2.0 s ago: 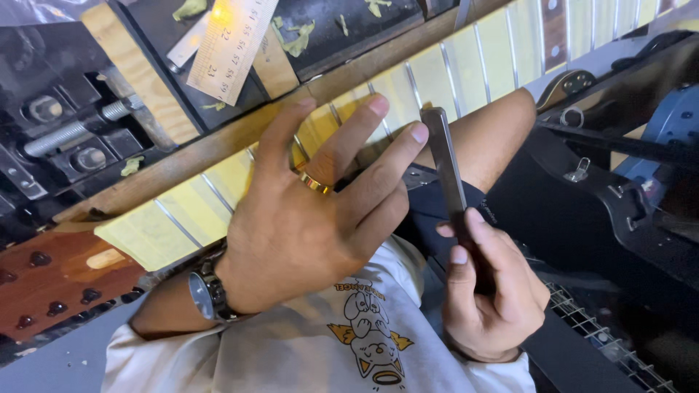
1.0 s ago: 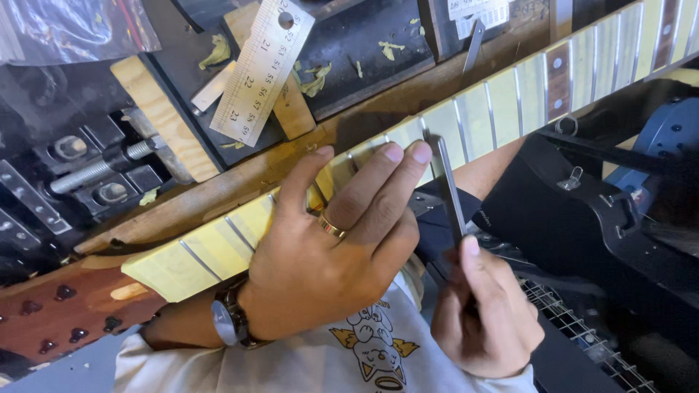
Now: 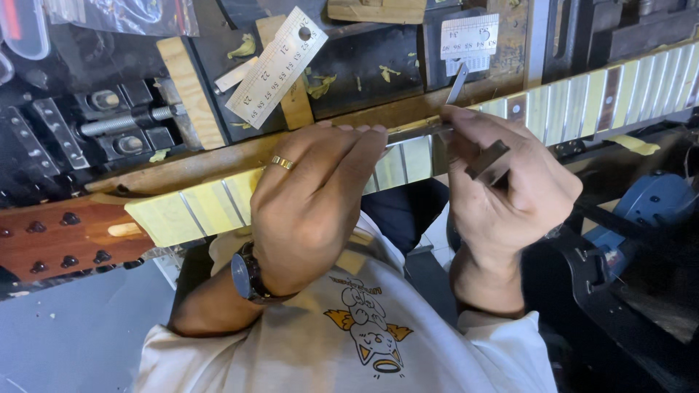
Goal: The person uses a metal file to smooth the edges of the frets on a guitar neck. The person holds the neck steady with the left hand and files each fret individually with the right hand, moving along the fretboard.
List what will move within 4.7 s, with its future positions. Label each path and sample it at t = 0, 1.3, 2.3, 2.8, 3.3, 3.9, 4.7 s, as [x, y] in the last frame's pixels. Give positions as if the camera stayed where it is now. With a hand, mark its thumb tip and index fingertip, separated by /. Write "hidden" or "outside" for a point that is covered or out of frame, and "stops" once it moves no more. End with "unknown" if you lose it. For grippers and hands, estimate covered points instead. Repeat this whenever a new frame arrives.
metal file with red handle: [488, 164] [448, 173] [452, 211] [468, 242] [476, 244] [478, 252] [486, 253]
flat steel blade with orange grip: [410, 133] [407, 134] [409, 157] [414, 182] [410, 186] [414, 193] [412, 194]
left hand: [375, 147]/[380, 135] [378, 147]/[378, 149] [375, 170]/[380, 158] [388, 194]/[390, 188] [372, 211]/[386, 200] [368, 224]/[387, 208] [365, 229]/[386, 212]
right hand: [446, 123]/[457, 121] [444, 146]/[453, 116] [452, 168]/[451, 145] [449, 167]/[453, 175] [447, 167]/[454, 176] [444, 180]/[454, 184] [434, 177]/[454, 187]

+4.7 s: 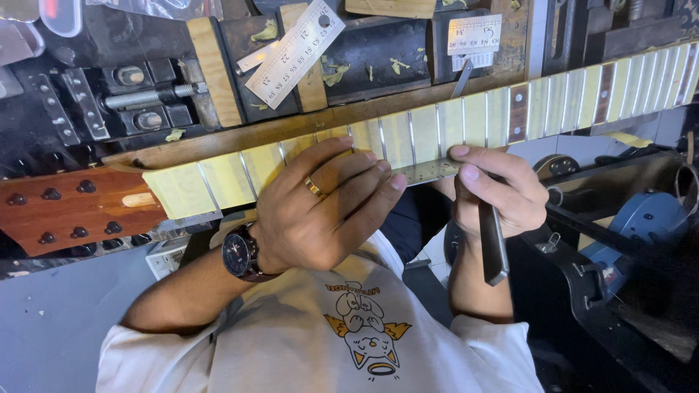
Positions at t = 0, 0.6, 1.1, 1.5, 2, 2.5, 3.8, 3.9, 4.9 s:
metal file with red handle: [491, 235] [487, 241] [489, 242] [491, 244] [493, 242] [471, 207] [432, 193] [429, 194] [522, 219]
flat steel blade with orange grip: [423, 171] [419, 172] [420, 173] [420, 172] [420, 171] [407, 196] [405, 189] [404, 191] [434, 176]
left hand: [380, 195]/[400, 180] [380, 193]/[398, 179] [378, 188]/[397, 176] [378, 191]/[396, 177] [377, 192]/[396, 177] [391, 190]/[382, 196] [398, 193]/[385, 192] [398, 194]/[387, 191] [399, 178]/[405, 175]
right hand: [441, 163]/[462, 169] [453, 162]/[462, 168] [450, 165]/[463, 168] [452, 162]/[461, 170] [460, 161]/[463, 169] [448, 262]/[488, 221] [422, 244]/[445, 221] [420, 245]/[441, 222] [462, 172]/[486, 168]

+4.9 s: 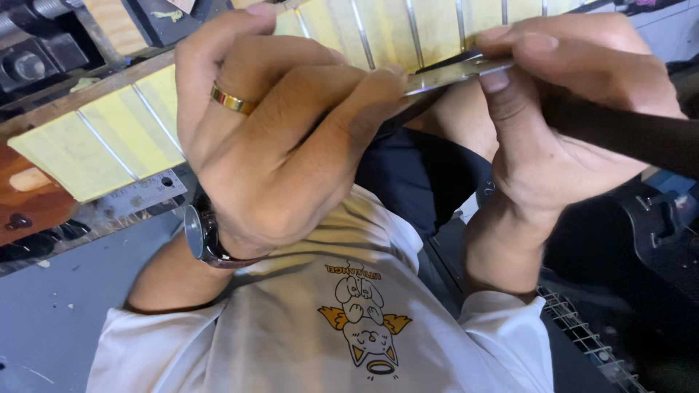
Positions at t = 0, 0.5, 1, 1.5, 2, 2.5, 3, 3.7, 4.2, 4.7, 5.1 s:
metal file with red handle: [617, 131] [624, 132] [627, 155] [629, 149] [627, 145] [624, 146] [581, 185] [570, 175] [575, 180] stops
flat steel blade with orange grip: [442, 76] [441, 69] [436, 66] [437, 63] [432, 65] [430, 67] [380, 90] stops
left hand: [371, 82]/[390, 83] [376, 84]/[412, 89] [370, 84]/[399, 89] [379, 78]/[403, 85] [385, 79]/[391, 93] [388, 79]/[390, 98] [330, 106]/[326, 120] [339, 108]/[318, 120] [337, 109]/[325, 123] stops
right hand: [495, 65]/[540, 48] [459, 48]/[524, 52] [501, 30]/[525, 63] [509, 61]/[525, 63] [505, 67]/[524, 65] [507, 51]/[525, 65] [452, 56]/[468, 86] [450, 72]/[467, 81] [451, 78]/[467, 85] [448, 82]/[468, 82] [447, 68]/[470, 85]

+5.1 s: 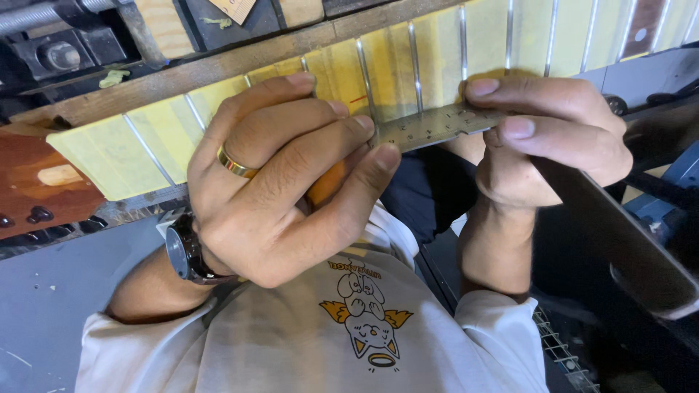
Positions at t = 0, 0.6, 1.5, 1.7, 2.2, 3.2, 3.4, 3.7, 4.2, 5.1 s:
metal file with red handle: [607, 231] [609, 228] [610, 227] [608, 223] [624, 249] [434, 135] [474, 141] [438, 152] [578, 159] [685, 136]
flat steel blade with orange grip: [428, 127] [430, 126] [429, 126] [430, 122] [430, 155] [397, 153] [403, 148] [400, 151] [412, 155] [545, 97]
left hand: [386, 146]/[380, 159] [387, 141]/[380, 159] [383, 139]/[383, 151] [384, 135]/[388, 147] [348, 150]/[392, 146] [383, 174]/[361, 176] [387, 170]/[356, 175] [379, 178]/[369, 169] [378, 178]/[365, 174] [476, 103]/[496, 100]
right hand: [490, 111]/[512, 131] [497, 123]/[512, 128] [492, 124]/[511, 125] [497, 121]/[512, 120] [478, 133]/[505, 156] [422, 227]/[440, 181] [443, 215]/[488, 183] [425, 219]/[452, 187] [506, 239]/[607, 208] [583, 88]/[613, 76]

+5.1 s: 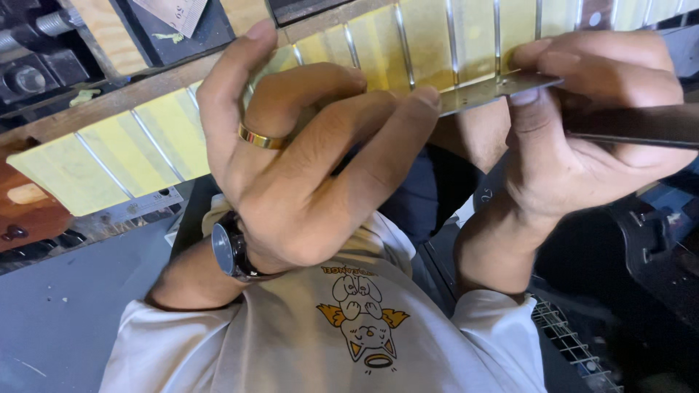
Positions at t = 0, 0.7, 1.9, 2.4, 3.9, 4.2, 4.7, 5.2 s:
metal file with red handle: [631, 126] [630, 180] [637, 183] [640, 174] [603, 197] [656, 160] [646, 175] [630, 197]
flat steel blade with orange grip: [481, 94] [473, 90] [472, 88] [471, 85] [447, 91] [480, 77] [475, 77] [468, 90]
left hand: [402, 105]/[426, 100] [410, 103]/[428, 99] [428, 100]/[426, 98] [401, 104]/[424, 93] [382, 105]/[392, 101] [399, 95]/[431, 86] [408, 92]/[428, 89] [414, 99]/[423, 101]
right hand: [523, 82]/[558, 67] [518, 83]/[558, 77] [524, 64]/[551, 73] [528, 54]/[551, 67] [492, 62]/[526, 71] [523, 49]/[556, 61] [527, 57]/[562, 60] [476, 73]/[554, 72]

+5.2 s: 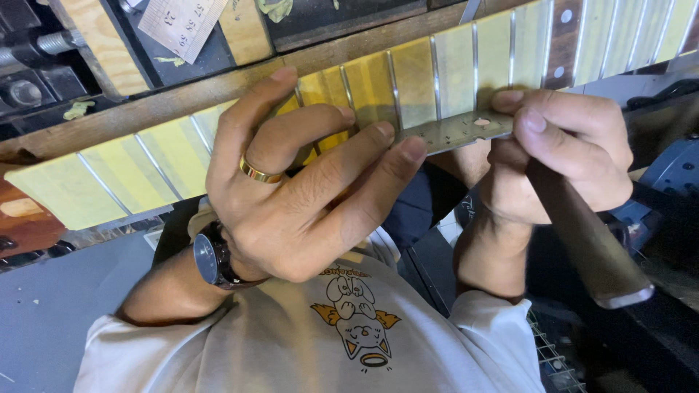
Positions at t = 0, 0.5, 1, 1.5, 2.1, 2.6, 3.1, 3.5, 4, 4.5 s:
metal file with red handle: [584, 231] [570, 193] [492, 196] [457, 152] [452, 172] [460, 165] [611, 225] [613, 206] [626, 196] [624, 238]
flat steel blade with orange grip: [450, 133] [453, 112] [411, 175] hidden hidden [416, 158] [421, 160] [439, 151] [448, 127] [449, 131]
left hand: [403, 144]/[410, 146] [392, 121]/[410, 123] [413, 186]/[393, 181] [419, 183]/[386, 177] [416, 183]/[389, 184] [415, 186]/[390, 180] [403, 180]/[404, 171] [363, 153]/[398, 162] [419, 144]/[411, 151] [421, 155]/[411, 157]
right hand: [458, 111]/[524, 120] [511, 96]/[520, 87] [476, 254]/[518, 218] [458, 222]/[467, 193] [454, 238]/[462, 207] [453, 229]/[481, 199] [475, 242]/[471, 250] [498, 149]/[519, 149] [511, 102]/[526, 116] [498, 103]/[526, 120]

